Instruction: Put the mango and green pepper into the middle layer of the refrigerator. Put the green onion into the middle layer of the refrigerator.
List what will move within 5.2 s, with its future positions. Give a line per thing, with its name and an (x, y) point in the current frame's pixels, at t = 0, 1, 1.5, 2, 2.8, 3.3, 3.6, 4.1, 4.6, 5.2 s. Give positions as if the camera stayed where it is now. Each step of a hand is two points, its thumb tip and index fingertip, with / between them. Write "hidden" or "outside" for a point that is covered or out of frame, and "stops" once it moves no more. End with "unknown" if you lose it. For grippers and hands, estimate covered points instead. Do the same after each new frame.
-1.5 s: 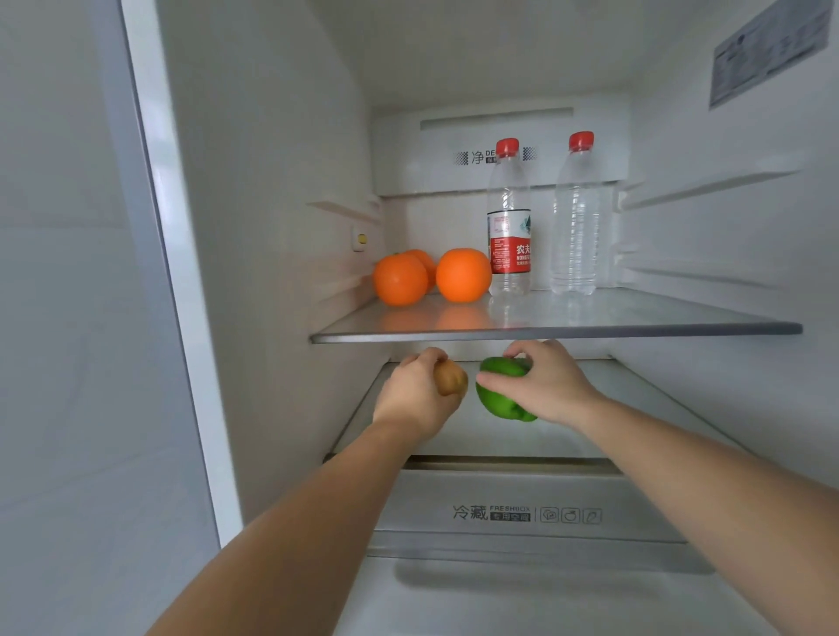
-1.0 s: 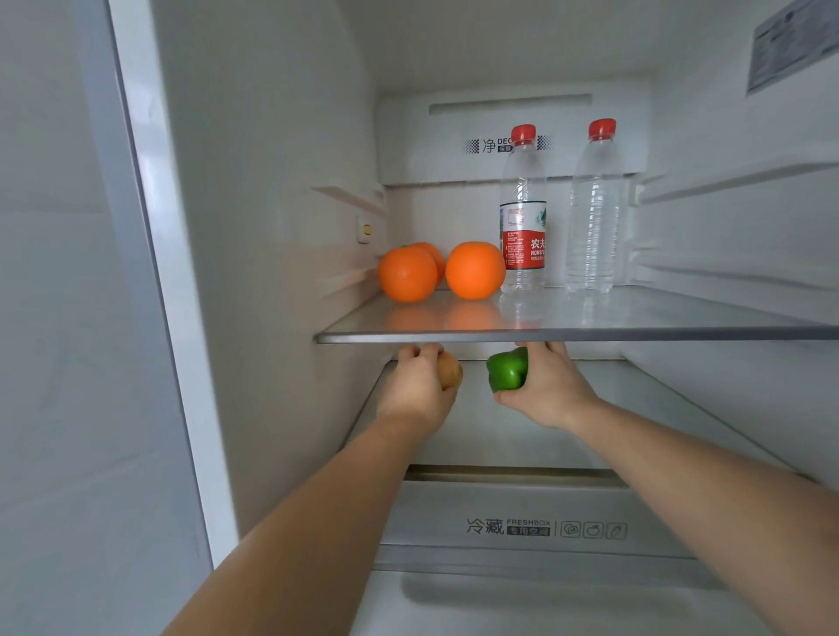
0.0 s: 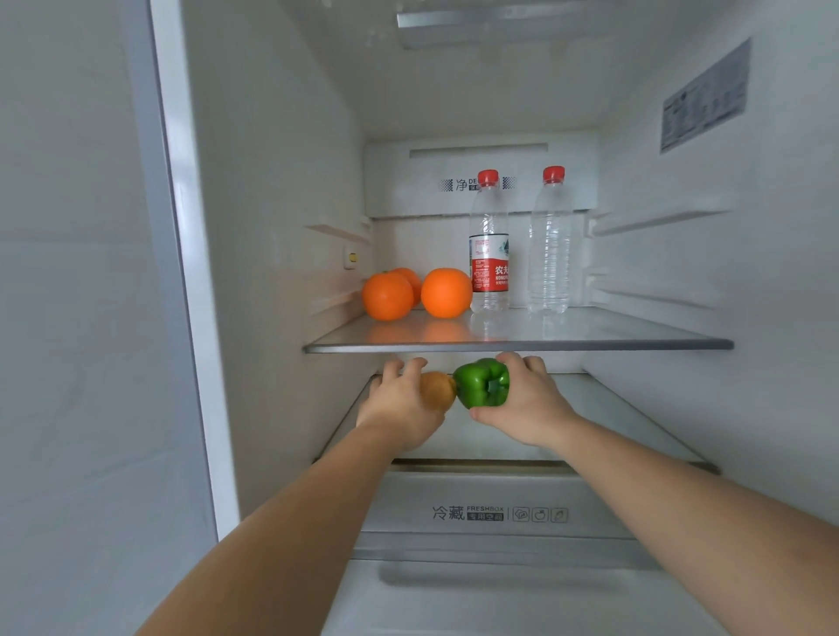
yellow mango: (434, 391) (416, 394) (416, 394) (416, 394) hidden hidden hidden hidden hidden hidden
green bell pepper: (481, 383) (462, 389) (462, 389) (462, 389) hidden hidden hidden hidden hidden hidden
left hand: (440, 404)/(422, 357) (437, 444)/(437, 385) (532, 485)/(539, 426) unknown
right hand: (467, 411)/(494, 355) (468, 432)/(485, 382) (589, 523)/(606, 450) unknown

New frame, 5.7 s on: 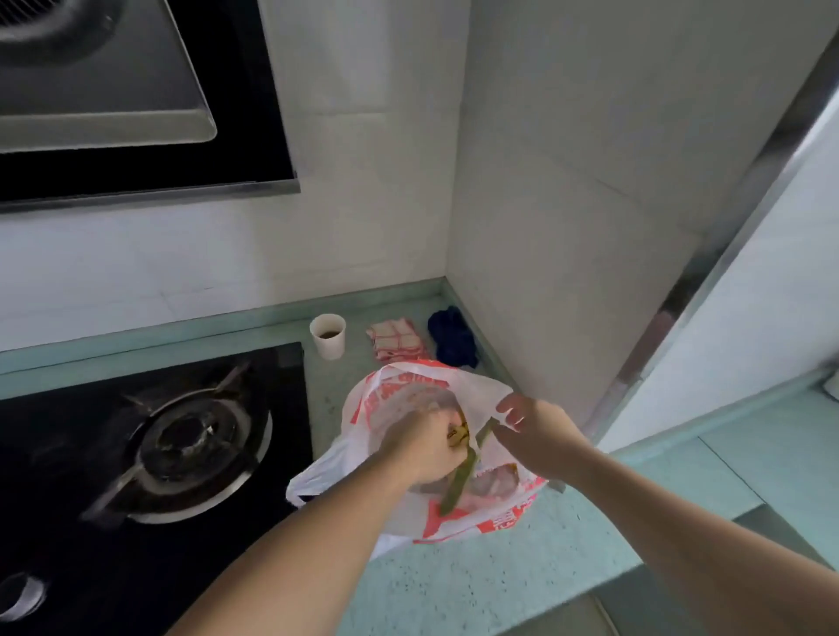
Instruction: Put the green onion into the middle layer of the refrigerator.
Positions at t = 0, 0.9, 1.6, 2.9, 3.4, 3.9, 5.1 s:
green onion stalk: (459, 480) (446, 432) (412, 400) (371, 368) outside hidden hidden
small clear-wrapped snack: hidden hidden hidden (432, 372) (247, 604) hidden hidden
left hand: (467, 444)/(464, 436) (443, 433)/(441, 446) (393, 417)/(399, 396) (346, 384)/(356, 383) outside unknown
right hand: (498, 418)/(495, 407) (469, 441)/(465, 443) (422, 417)/(424, 405) (442, 376)/(436, 391) (308, 586)/(279, 628) unknown

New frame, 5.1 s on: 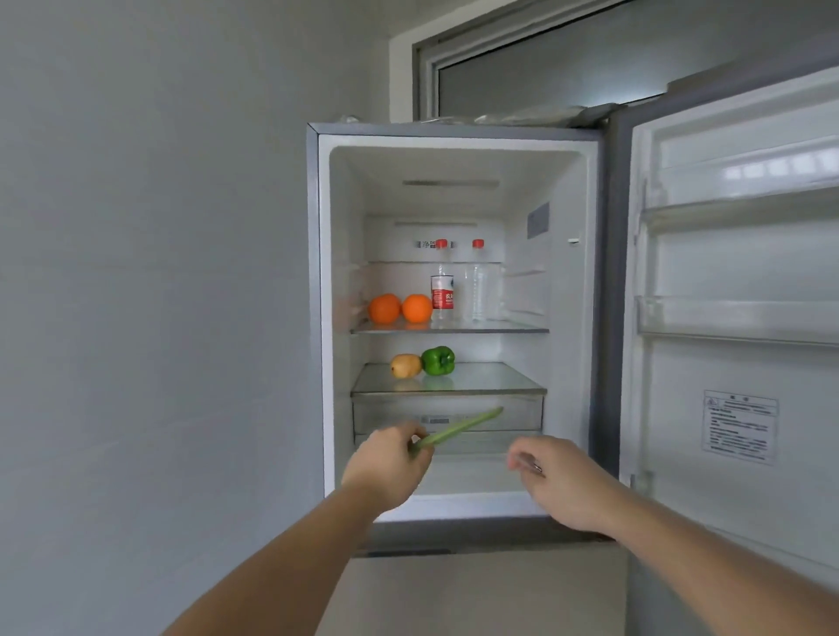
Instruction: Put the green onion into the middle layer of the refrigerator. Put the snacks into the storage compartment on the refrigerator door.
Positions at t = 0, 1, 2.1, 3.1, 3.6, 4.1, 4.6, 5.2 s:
green onion stalk: (458, 428) (477, 372) (458, 376) (458, 376) (458, 376) hidden hidden hidden
small clear-wrapped snack: (531, 464) (508, 372) (536, 358) (694, 508) (665, 536) hidden hidden hidden
left hand: (431, 439)/(430, 439) (459, 368)/(470, 364) (511, 361)/(520, 350) (687, 496)/(703, 500) (653, 465)/(660, 461) outside unknown
right hand: (522, 467)/(509, 473) (508, 373)/(500, 375) (531, 360)/(526, 355) (700, 530)/(698, 508) (663, 508)/(668, 513) outside unknown

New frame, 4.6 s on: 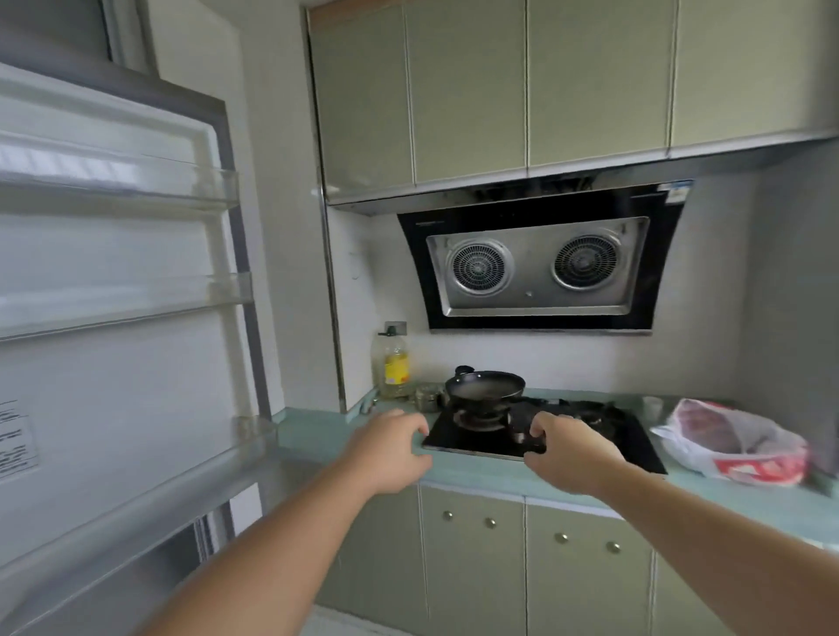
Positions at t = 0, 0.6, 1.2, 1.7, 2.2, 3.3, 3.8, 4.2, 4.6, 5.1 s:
yellow wrapped candy: hidden hidden hidden hidden hidden hidden (748, 469) (738, 467) (744, 443) (734, 402)
orange foil-wrapped snack: hidden hidden hidden hidden hidden hidden hidden hidden (772, 441) (761, 395)
left hand: (428, 451)/(429, 427) (740, 484)/(741, 461) (720, 443)/(721, 434) (731, 424)/(732, 419) (732, 421)/(730, 417) (763, 471)/(769, 462) (741, 472)/(744, 466) (736, 467)/(739, 466) (736, 443)/(737, 439) (740, 406)/(728, 407)
right hand: (525, 448)/(530, 428) outside (816, 454)/(823, 444) (796, 436)/(801, 434) (773, 431)/(771, 432) (794, 469)/(786, 467) (796, 473)/(783, 474) (788, 473)/(780, 476) (775, 444)/(774, 449) (757, 396)/(770, 409)

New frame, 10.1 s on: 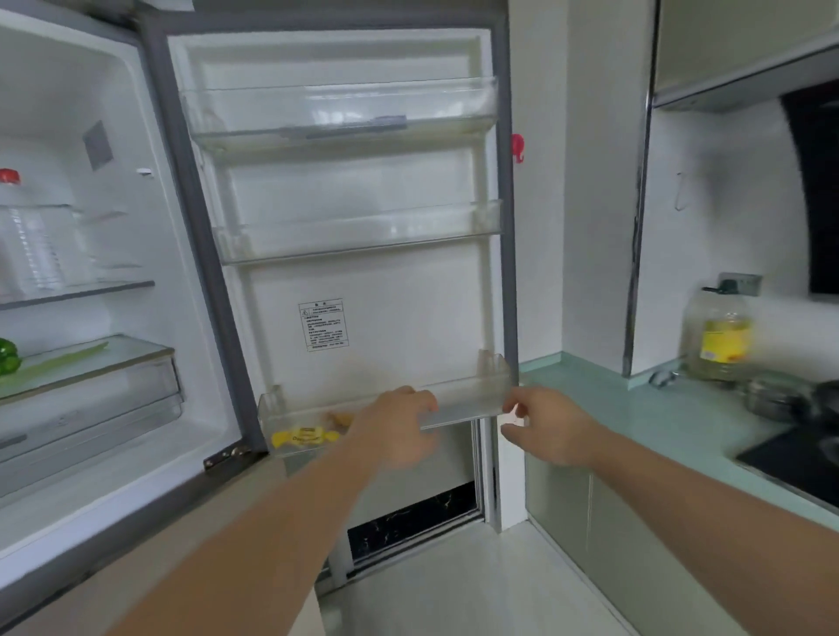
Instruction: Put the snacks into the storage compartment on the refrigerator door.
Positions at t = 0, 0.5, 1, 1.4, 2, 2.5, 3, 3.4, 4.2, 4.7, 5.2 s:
left hand: (434, 430)/(438, 408) (582, 505)/(585, 472) outside unknown
right hand: (503, 424)/(502, 409) (682, 524)/(685, 492) outside unknown

